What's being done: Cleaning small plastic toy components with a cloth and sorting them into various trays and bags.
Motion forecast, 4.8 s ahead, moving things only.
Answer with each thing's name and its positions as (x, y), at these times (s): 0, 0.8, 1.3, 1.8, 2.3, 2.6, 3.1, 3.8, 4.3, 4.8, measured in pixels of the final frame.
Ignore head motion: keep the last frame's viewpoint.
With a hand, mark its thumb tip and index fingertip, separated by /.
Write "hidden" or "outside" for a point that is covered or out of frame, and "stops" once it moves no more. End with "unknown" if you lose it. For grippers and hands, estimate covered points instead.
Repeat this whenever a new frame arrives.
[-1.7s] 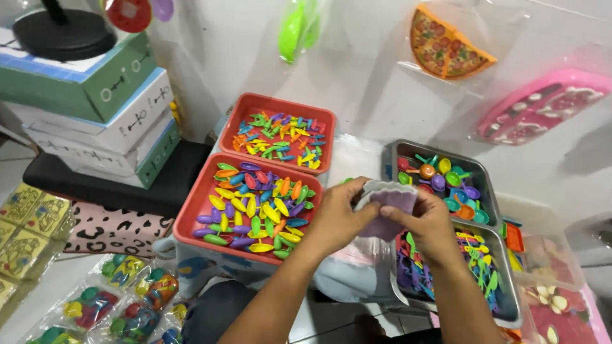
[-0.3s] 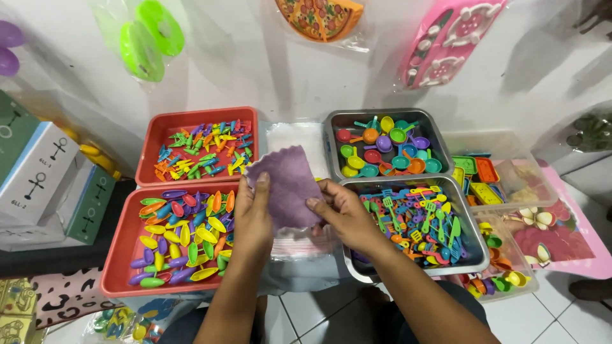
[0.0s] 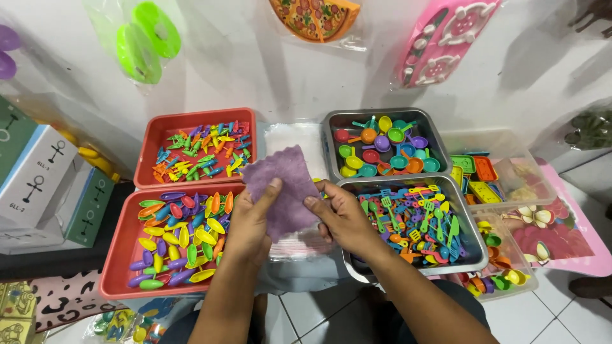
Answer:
purple and grey cloth: (283, 191) (219, 176) (213, 167) (217, 166) (261, 159) (259, 158) (284, 178) (317, 178) (310, 196) (317, 194)
small purple toy pan: (382, 143) (382, 143) (382, 143) (382, 143) (382, 143) (382, 137) (361, 164) hidden hidden hidden
left hand: (274, 182)/(275, 181) (211, 173)/(213, 163) (202, 169)/(208, 162) (204, 164)/(203, 154) (251, 158)/(255, 153) (254, 161)/(259, 154) (289, 177)/(296, 201) (296, 211)/(299, 219) (302, 202)/(305, 191) (301, 196)/(301, 186)
right hand: (309, 202)/(303, 197) (387, 210)/(384, 209) (496, 232)/(491, 227) (499, 173)/(498, 169) (408, 146)/(406, 129) (390, 144)/(380, 134) (371, 161)/(350, 147) (343, 181)/(343, 173) (331, 196)/(324, 192) (332, 204)/(326, 193)

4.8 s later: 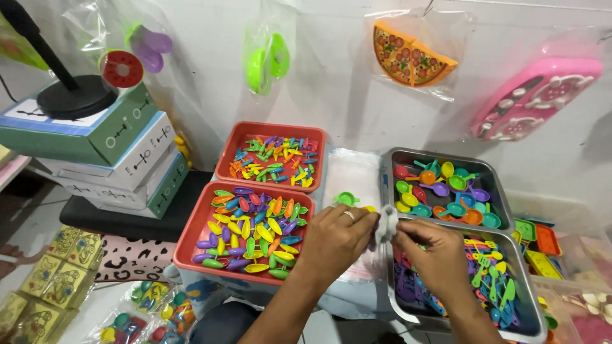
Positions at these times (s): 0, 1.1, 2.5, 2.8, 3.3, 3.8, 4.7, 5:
purple and grey cloth: (385, 226) (359, 214) (389, 228) (374, 215) (371, 217) (391, 223) (307, 196) (299, 202)
small purple toy pan: hidden (362, 201) hidden hidden (372, 209) (380, 212) (394, 217) (364, 210)
left hand: (372, 224)/(374, 214) (349, 222)/(352, 219) (375, 228)/(379, 214) (358, 222)/(359, 205) (370, 223)/(388, 212) (384, 240)/(387, 237) (289, 182)/(310, 168) (255, 187)/(287, 172)
right hand: (396, 239)/(392, 227) (385, 239)/(383, 228) (403, 242)/(401, 230) (395, 242)/(390, 225) (384, 243)/(381, 222) (398, 234)/(403, 209) (400, 212)/(401, 202) (370, 205)/(370, 198)

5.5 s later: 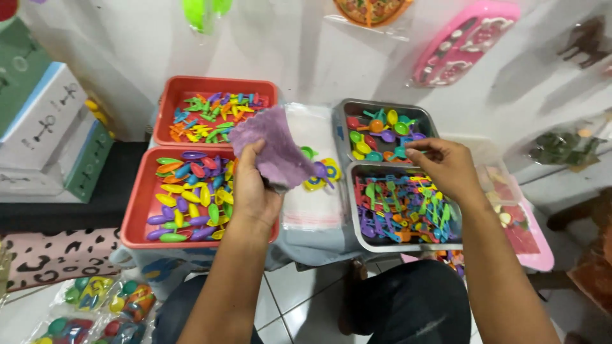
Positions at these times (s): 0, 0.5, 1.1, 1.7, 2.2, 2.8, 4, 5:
purple and grey cloth: (274, 148) (290, 147) (306, 169) (319, 167) (333, 174) (335, 170) (350, 197) (346, 184)
green toy cutlery set: (381, 194) (381, 194) (382, 176) (337, 181) (348, 184) (354, 185) hidden (368, 185)
left hand: (258, 139)/(267, 136) (282, 137)/(288, 143) (305, 149)/(309, 162) (337, 175)/(327, 175) (351, 186)/(337, 180) (337, 167)/(335, 190) (345, 199)/(346, 194) (340, 187)/(341, 177)
right hand: (408, 158)/(408, 149) (395, 205)/(398, 200) (404, 173)/(404, 163) (354, 177)/(357, 158) (348, 183)/(354, 162) (367, 173)/(368, 169) (358, 180)/(357, 170) (365, 179)/(361, 169)

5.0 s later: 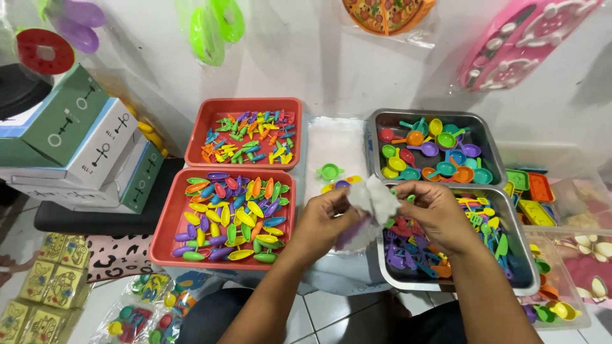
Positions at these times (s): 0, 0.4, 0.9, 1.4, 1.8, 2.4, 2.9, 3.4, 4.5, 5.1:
purple and grey cloth: (368, 210) (350, 193) (351, 204) (353, 199) (354, 204) (354, 201) (362, 207) (367, 202) (339, 198) (358, 212)
green toy cutlery set: (397, 210) (410, 180) (381, 200) (381, 205) (384, 183) (387, 190) (400, 202) (387, 226) (410, 197) (387, 205)
left hand: (361, 214)/(363, 202) (333, 192)/(346, 188) (359, 199)/(358, 194) (353, 204)/(353, 199) (360, 197)/(351, 207) (356, 207)/(356, 201) (372, 216)/(368, 209) (374, 212)/(349, 230) (311, 169)/(345, 177) (346, 202)/(358, 201)
right hand: (394, 203)/(390, 192) (432, 183)/(434, 177) (380, 209)/(386, 208) (380, 211)/(383, 212) (385, 196)/(390, 197) (376, 206)/(381, 195) (390, 196)/(390, 189) (386, 208)/(377, 189) (432, 173)/(429, 171) (409, 180)/(404, 178)

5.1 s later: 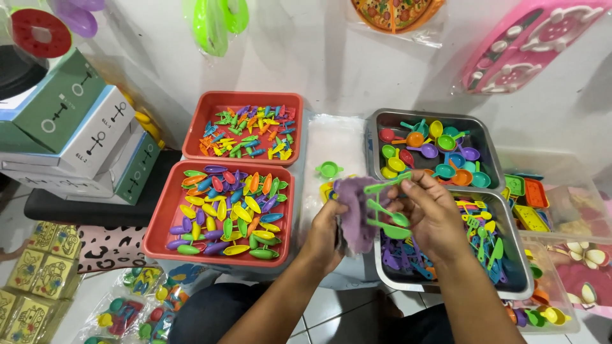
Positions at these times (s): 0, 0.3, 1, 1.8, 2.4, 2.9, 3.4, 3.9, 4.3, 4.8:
purple and grey cloth: (358, 212) (360, 216) (356, 215) (355, 209) (356, 216) (355, 216) (291, 187) (345, 208) (362, 212) (369, 202)
green toy cutlery set: (387, 206) (393, 197) (383, 190) (391, 180) (378, 180) (385, 181) (357, 187) (324, 159) stops
left hand: (346, 202)/(358, 201) (358, 202)/(361, 202) (367, 204)/(360, 196) (357, 196)/(357, 198) (357, 205)/(359, 198) (360, 209)/(353, 208) (284, 155)/(283, 154) (335, 193)/(347, 180) (367, 213)/(350, 182) (365, 208)/(353, 201)
right hand: (410, 182)/(405, 179) (405, 178)/(404, 175) (381, 199)/(379, 197) (410, 181)/(407, 177) (386, 199)/(383, 189) (397, 196)/(395, 186) (371, 188)/(374, 180) (356, 203)/(360, 197) (380, 192)/(382, 191) (378, 211)/(382, 194)

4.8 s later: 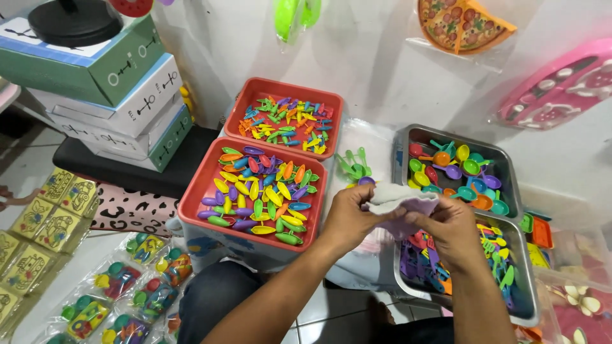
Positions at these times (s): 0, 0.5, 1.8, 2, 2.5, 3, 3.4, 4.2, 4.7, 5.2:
purple and grey cloth: (402, 207) (396, 226) (448, 194) (449, 193) (449, 189) (398, 199) (403, 212) (408, 216) (402, 213) (394, 211)
small blue toy piece: hidden hidden hidden (295, 119) (368, 145) (387, 198) hidden hidden hidden (397, 189)
left hand: (401, 212)/(389, 203) (394, 223)/(398, 210) (289, 131)/(287, 121) (292, 134)/(294, 116) (366, 155)/(366, 142) (393, 206)/(399, 194) (384, 199)/(401, 201) (395, 213)/(402, 210) (387, 219)/(394, 203) (379, 214)/(386, 194)
right hand: (407, 218)/(413, 203) (405, 250)/(402, 202) (468, 191)/(460, 181) (466, 190)/(459, 182) (451, 192)/(450, 184) (407, 215)/(410, 187) (404, 211)/(414, 206) (408, 206)/(408, 203) (410, 208)/(409, 203) (410, 206)/(407, 193)

